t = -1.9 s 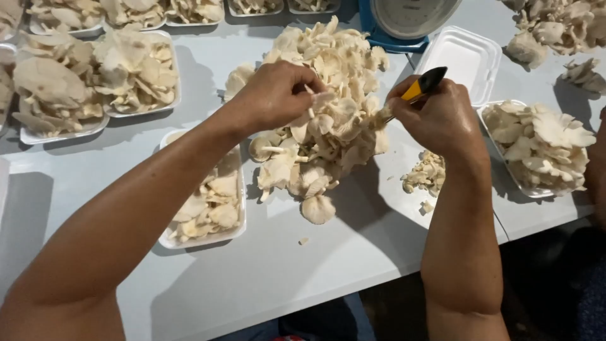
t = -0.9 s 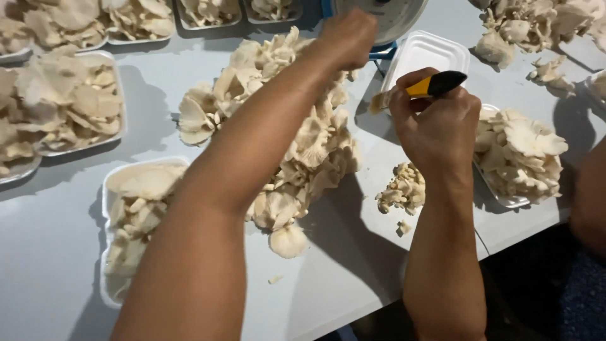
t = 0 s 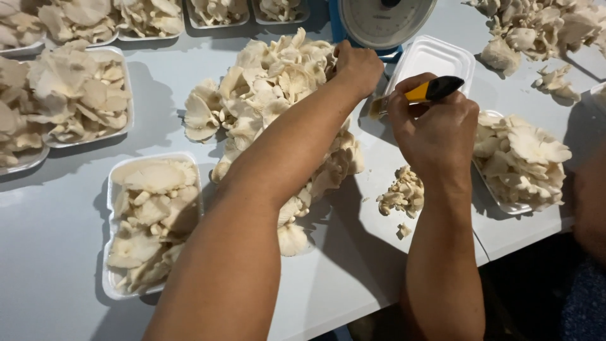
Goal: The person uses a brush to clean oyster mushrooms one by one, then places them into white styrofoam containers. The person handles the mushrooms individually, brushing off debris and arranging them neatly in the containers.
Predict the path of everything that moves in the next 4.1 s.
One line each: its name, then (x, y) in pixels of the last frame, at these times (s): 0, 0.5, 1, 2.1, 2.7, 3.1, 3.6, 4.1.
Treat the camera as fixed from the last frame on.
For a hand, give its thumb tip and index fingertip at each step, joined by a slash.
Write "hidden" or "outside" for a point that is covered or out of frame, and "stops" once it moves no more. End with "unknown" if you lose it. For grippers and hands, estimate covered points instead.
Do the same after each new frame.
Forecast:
yellow-handled brush: (414, 95) (417, 92) (420, 90) (368, 101) (361, 130) (277, 175) (265, 188) (263, 176)
small stemmed oyster mushroom: hidden hidden (366, 23) (216, 112) (243, 143) (205, 166) (189, 171) (161, 168)
left hand: (365, 75)/(366, 75) (358, 75)/(365, 79) (361, 33)/(376, 25) (215, 118)/(223, 103) (238, 157)/(254, 135) (190, 189)/(215, 151) (176, 195)/(204, 163) (161, 194)/(180, 167)
right hand: (400, 93)/(395, 97) (402, 91)/(398, 92) (406, 87)/(402, 88) (356, 97)/(358, 86) (352, 130)/(345, 109) (267, 182)/(256, 166) (258, 195)/(247, 177) (266, 182)/(255, 167)

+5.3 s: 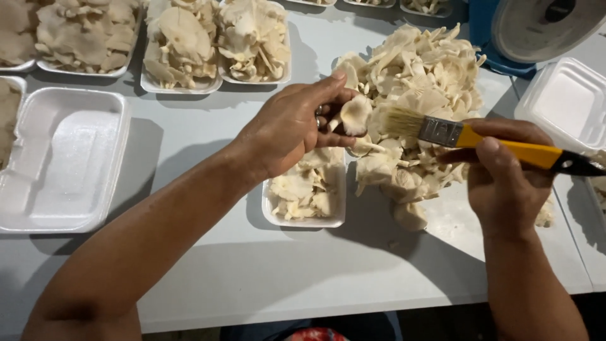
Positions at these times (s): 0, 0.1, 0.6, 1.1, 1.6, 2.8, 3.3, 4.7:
yellow-handled brush: (488, 144) (470, 146) (463, 151) (460, 148) (473, 141) (446, 160) (440, 160) (454, 154)
small stemmed oyster mushroom: (354, 115) (357, 118) (355, 132) (356, 134) (343, 121) (351, 148) (353, 151) (354, 135)
left hand: (343, 72)/(361, 96) (346, 78)/(366, 106) (352, 87)/(371, 121) (352, 89)/(370, 120) (342, 85)/(357, 99) (365, 105)/(381, 138) (366, 103)/(383, 142) (360, 95)/(374, 108)
right hand: (487, 143)/(474, 132) (474, 151)/(463, 135) (468, 159)/(459, 144) (464, 154)/(452, 138) (478, 147)/(472, 133) (446, 159)/(433, 147) (443, 165)/(429, 152) (464, 162)/(456, 145)

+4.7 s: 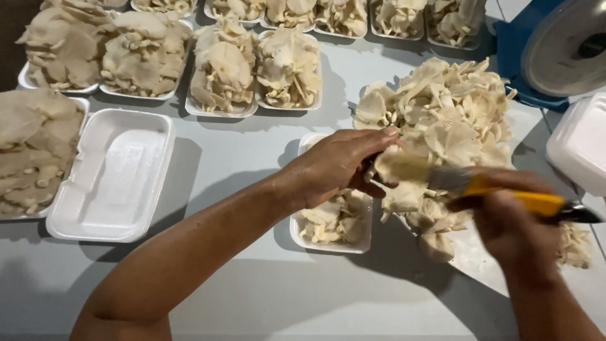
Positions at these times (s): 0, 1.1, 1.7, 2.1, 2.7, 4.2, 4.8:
yellow-handled brush: (488, 189) (477, 188) (517, 166) (517, 170) (520, 170) (565, 169) (459, 227)
small stemmed oyster mushroom: (386, 166) (389, 181) (350, 147) (337, 157) (339, 173) hidden (327, 168)
small round-capped oyster mushroom: hidden hidden hidden hidden hidden (443, 144) (365, 212)
left hand: (395, 131)/(406, 140) (410, 150)/(420, 155) (353, 140)/(339, 166) (321, 150)/(338, 150) (312, 166)/(329, 174) (419, 152)/(430, 159) (351, 230)/(349, 225)
right hand: (498, 198)/(490, 181) (481, 194)/(468, 177) (519, 165)/(508, 155) (517, 167)/(506, 159) (525, 168)/(510, 159) (552, 161)/(544, 151) (464, 235)/(448, 218)

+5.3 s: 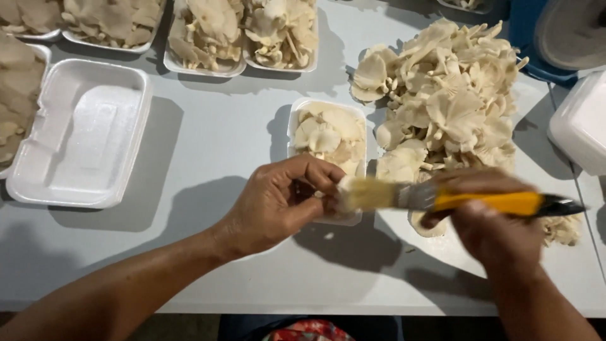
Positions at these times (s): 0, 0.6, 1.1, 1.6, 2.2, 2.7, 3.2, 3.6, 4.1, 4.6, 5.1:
yellow-handled brush: (459, 200) (435, 203) (454, 224) (452, 212) (468, 197) (469, 194) (472, 200) (464, 217) (550, 178) (559, 177) (563, 175)
small round-capped oyster mushroom: (346, 190) (343, 191) (342, 231) (340, 211) (339, 205) (339, 205) (343, 216) (348, 242) (321, 180) (312, 185) (313, 183)
left hand: (328, 203)/(332, 197) (330, 209)/(334, 180) (335, 243)/(367, 217) (334, 221)/(359, 196) (332, 213)/(357, 187) (332, 211)/(359, 187) (338, 219)/(362, 199) (343, 247)/(369, 228) (331, 206)/(342, 199) (310, 194)/(301, 188) (314, 178)/(307, 174)
right hand: (466, 209)/(451, 194) (437, 211)/(421, 193) (442, 231)/(428, 219) (438, 212)/(428, 204) (459, 196)/(450, 185) (462, 196)/(449, 186) (466, 202)/(456, 191) (452, 227)/(436, 215) (558, 187)/(571, 186) (572, 173)/(566, 165) (572, 167)/(570, 163)

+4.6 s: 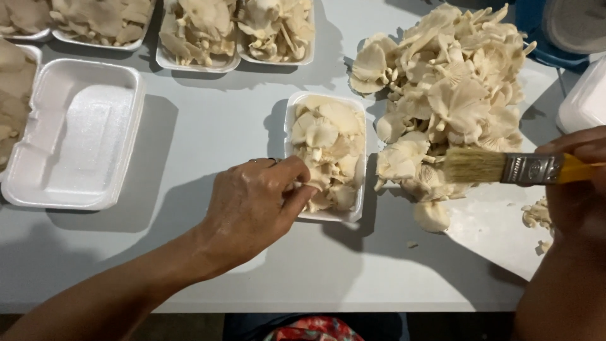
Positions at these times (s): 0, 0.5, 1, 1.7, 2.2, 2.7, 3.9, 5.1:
yellow-handled brush: (568, 169) (572, 166) (559, 161) (563, 161) (594, 170) (518, 208) (523, 175) (444, 198)
ragged flat oyster mushroom: (401, 158) (401, 158) (401, 158) (415, 153) (425, 172) (395, 175) (359, 184) (341, 181)
left hand: (309, 190)/(299, 185) (312, 174)/(304, 170) (312, 181)/(313, 169) (377, 176)/(381, 179) (417, 198)/(416, 195) (385, 199)/(370, 197) (342, 179)/(363, 176) (301, 198)/(295, 212)
right hand: (582, 164)/(576, 155) (582, 157)/(580, 153) (583, 156)/(570, 160) (526, 148)/(522, 136) (580, 159)/(577, 150) (502, 209)/(489, 190) (526, 176)/(514, 154) (420, 204)/(412, 187)

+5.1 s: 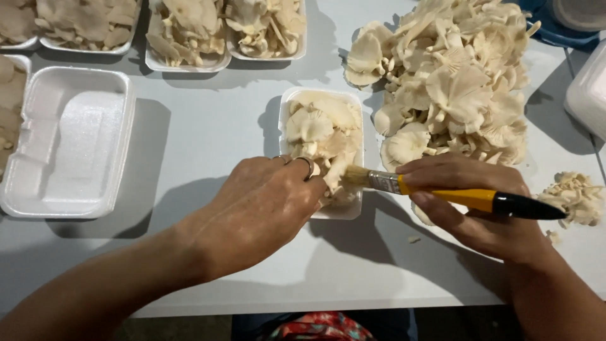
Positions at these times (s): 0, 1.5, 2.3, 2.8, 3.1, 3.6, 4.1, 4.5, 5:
yellow-handled brush: (440, 192) outside outside outside outside (601, 127) (492, 151) (490, 152) (533, 149)
broad fan-shaped oyster mushroom: (405, 147) (405, 147) (405, 147) (411, 142) (408, 142) (415, 134) (387, 128) (380, 150) (380, 144)
left hand: (294, 197)/(289, 212) (439, 73)/(461, 81) (433, 144)/(438, 141) (398, 192)/(382, 198) (387, 189)/(385, 193) (395, 119)/(389, 123) (365, 147)/(375, 94) (375, 178)/(397, 124) (372, 167)/(396, 117)
right hand: (416, 199)/(407, 182) outside outside outside outside outside/(594, 107) (501, 160)/(482, 135) (498, 157)/(479, 135) (550, 162)/(542, 142)

